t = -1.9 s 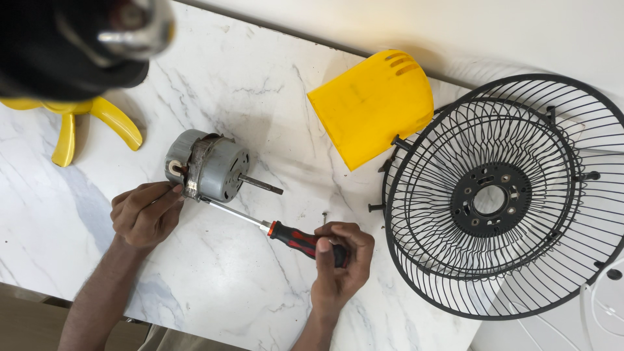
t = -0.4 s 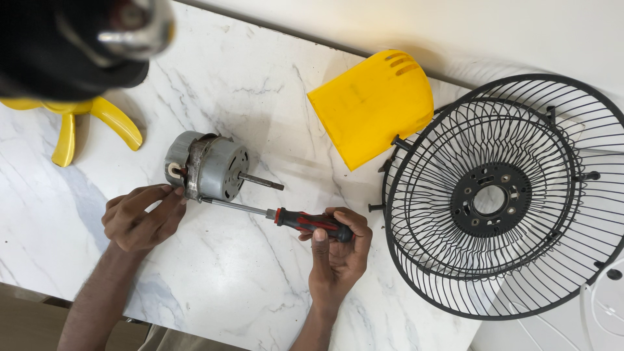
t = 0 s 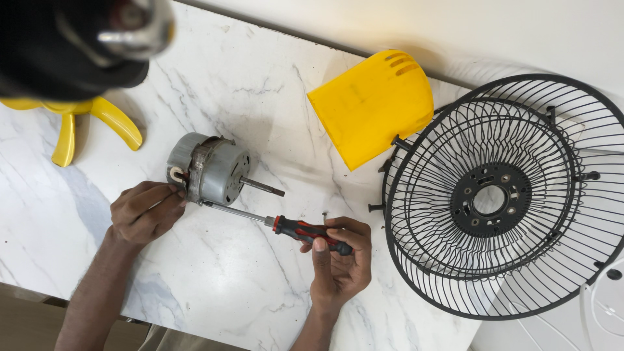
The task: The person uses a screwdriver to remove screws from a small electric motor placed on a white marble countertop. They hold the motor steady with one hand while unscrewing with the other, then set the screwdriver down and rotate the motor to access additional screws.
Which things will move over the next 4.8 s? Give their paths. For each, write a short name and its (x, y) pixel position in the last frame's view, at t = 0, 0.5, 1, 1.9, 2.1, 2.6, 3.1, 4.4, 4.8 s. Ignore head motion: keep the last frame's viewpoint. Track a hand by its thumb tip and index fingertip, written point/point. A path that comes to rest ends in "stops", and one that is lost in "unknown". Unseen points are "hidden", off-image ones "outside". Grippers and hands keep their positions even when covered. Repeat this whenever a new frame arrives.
gray electric motor: (209, 170) (222, 179) (224, 183) (199, 175) (199, 176) (202, 172) stops
red and black screwdriver: (285, 225) (302, 236) (303, 238) (276, 228) (278, 226) (277, 226) (280, 225) stops
left hand: (186, 193)/(179, 194) (204, 205)/(195, 210) (206, 210)/(194, 212) (181, 196)/(164, 196) (182, 198)/(163, 198) (166, 185)/(146, 220) (168, 189)/(172, 198) (172, 192)/(170, 201) (172, 189)/(159, 211)
right hand: (318, 237)/(331, 230) (339, 244)/(351, 241) (338, 245)/(359, 238) (307, 239)/(331, 226) (323, 240)/(342, 221) (327, 237)/(335, 219) (325, 235)/(341, 217) (349, 233)/(344, 211) (331, 228)/(336, 218)

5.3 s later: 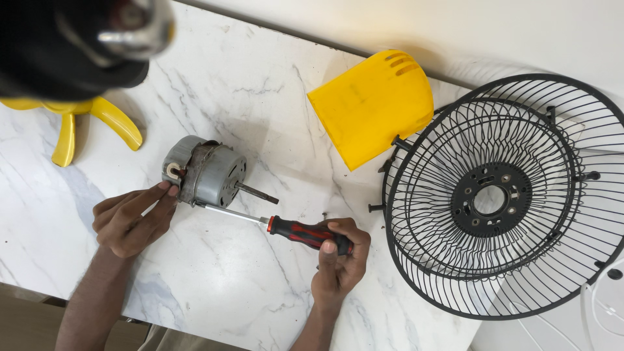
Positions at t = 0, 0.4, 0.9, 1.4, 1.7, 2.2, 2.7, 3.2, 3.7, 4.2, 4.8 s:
left hand: (174, 191)/(171, 198) (172, 192)/(156, 216) (173, 191)/(170, 201) stops
right hand: (328, 236)/(336, 224) (328, 226)/(336, 216) (323, 228)/(331, 219) (325, 234)/(333, 222) (309, 247)/(332, 232) (312, 253)/(331, 236) (312, 251)/(329, 232) (314, 237)/(337, 219) (313, 238)/(332, 227) (311, 261)/(329, 248) (320, 241)/(335, 227)

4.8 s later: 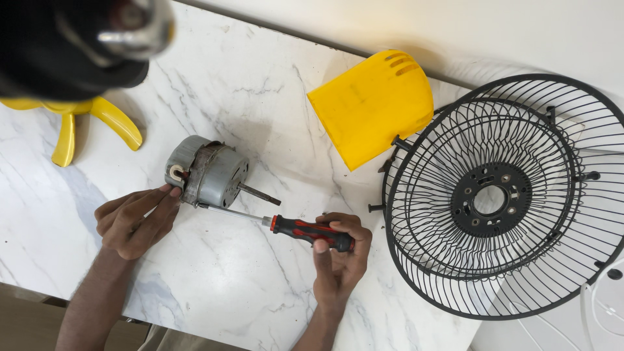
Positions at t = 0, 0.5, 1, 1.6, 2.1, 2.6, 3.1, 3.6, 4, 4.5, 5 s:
right hand: (320, 240)/(335, 227) (338, 242)/(351, 214) (343, 252)/(351, 228) (335, 260)/(347, 232) (317, 262)/(341, 238) (348, 250)/(339, 229) (329, 250)/(341, 230) (334, 229)/(341, 221) (335, 251)/(342, 226) (331, 254)/(346, 229) (317, 243)/(333, 237)

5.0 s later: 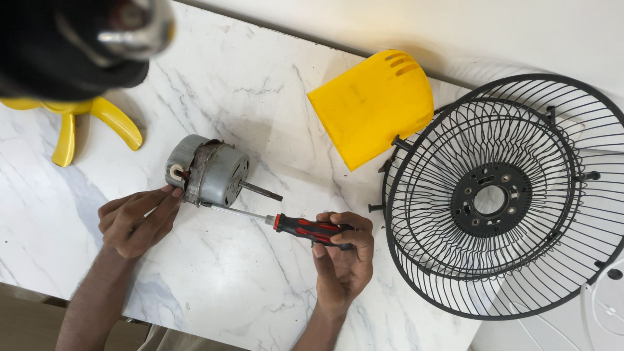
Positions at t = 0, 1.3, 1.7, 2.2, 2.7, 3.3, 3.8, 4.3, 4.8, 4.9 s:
red and black screwdriver: (286, 223) (286, 224) (285, 223) (285, 224) (285, 225) (287, 223) (286, 226) (286, 229) (281, 240) (280, 234)
right hand: (317, 243)/(334, 237) (316, 246)/(338, 240) (313, 249)/(333, 236) (321, 243)/(341, 232) (344, 242)/(350, 223) (332, 226)/(344, 220) (325, 233)/(342, 226) (322, 254)/(346, 250) (329, 257)/(344, 247) (339, 239)/(341, 226)

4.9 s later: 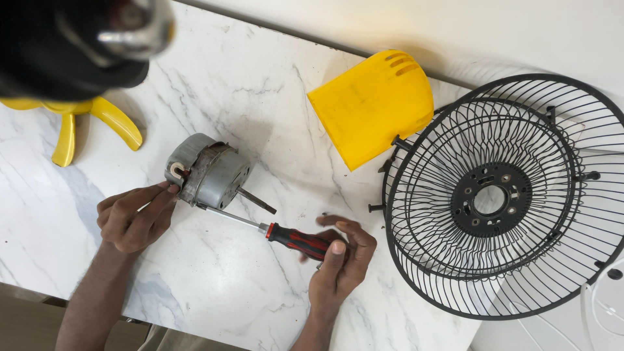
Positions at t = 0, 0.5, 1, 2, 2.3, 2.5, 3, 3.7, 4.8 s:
red and black screwdriver: (279, 234) (285, 229) (285, 227) (285, 230) (285, 230) (283, 235) (294, 231) (296, 243) (294, 182)
left hand: (171, 191)/(172, 189) (174, 193)/(174, 193) (175, 194)/(173, 193) (176, 196)/(175, 197) (177, 194)/(174, 195) (176, 194)/(175, 195) (175, 190)/(173, 192) (227, 252)/(235, 244) (184, 191)/(167, 181)
right hand: (338, 239)/(340, 225) (323, 238)/(345, 230) (325, 238)/(340, 237) (319, 252)/(355, 243) (327, 241)/(345, 232) (322, 257)/(332, 250) (340, 249)/(354, 239) (358, 256)/(364, 242) (299, 218)/(307, 218)

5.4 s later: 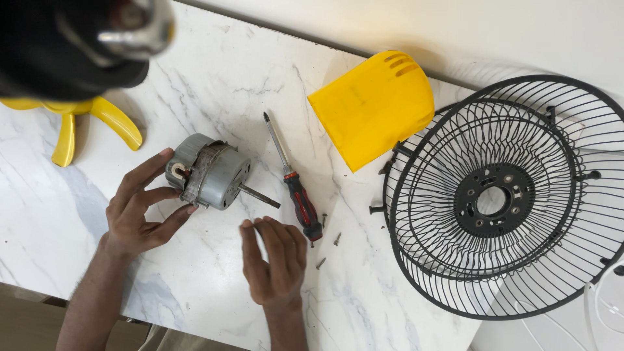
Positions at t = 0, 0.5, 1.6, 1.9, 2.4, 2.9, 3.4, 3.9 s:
gray electric motor: (208, 172) (211, 174) (208, 172) (209, 180) (199, 201) (198, 202) (205, 198) (203, 196)
left hand: (198, 203)/(176, 191) (198, 205)/(180, 197) (219, 201)/(166, 154) (219, 207)/(171, 156) (210, 228)/(162, 174) (205, 240)/(178, 173) (205, 214)/(184, 171) (206, 223)/(181, 177)
right hand: (245, 227)/(244, 221) (214, 221)/(215, 204) (277, 205)/(276, 189) (274, 209)/(272, 198) (273, 209)/(268, 199) (293, 208)/(299, 188) (301, 208)/(314, 192) (305, 217)/(310, 192)

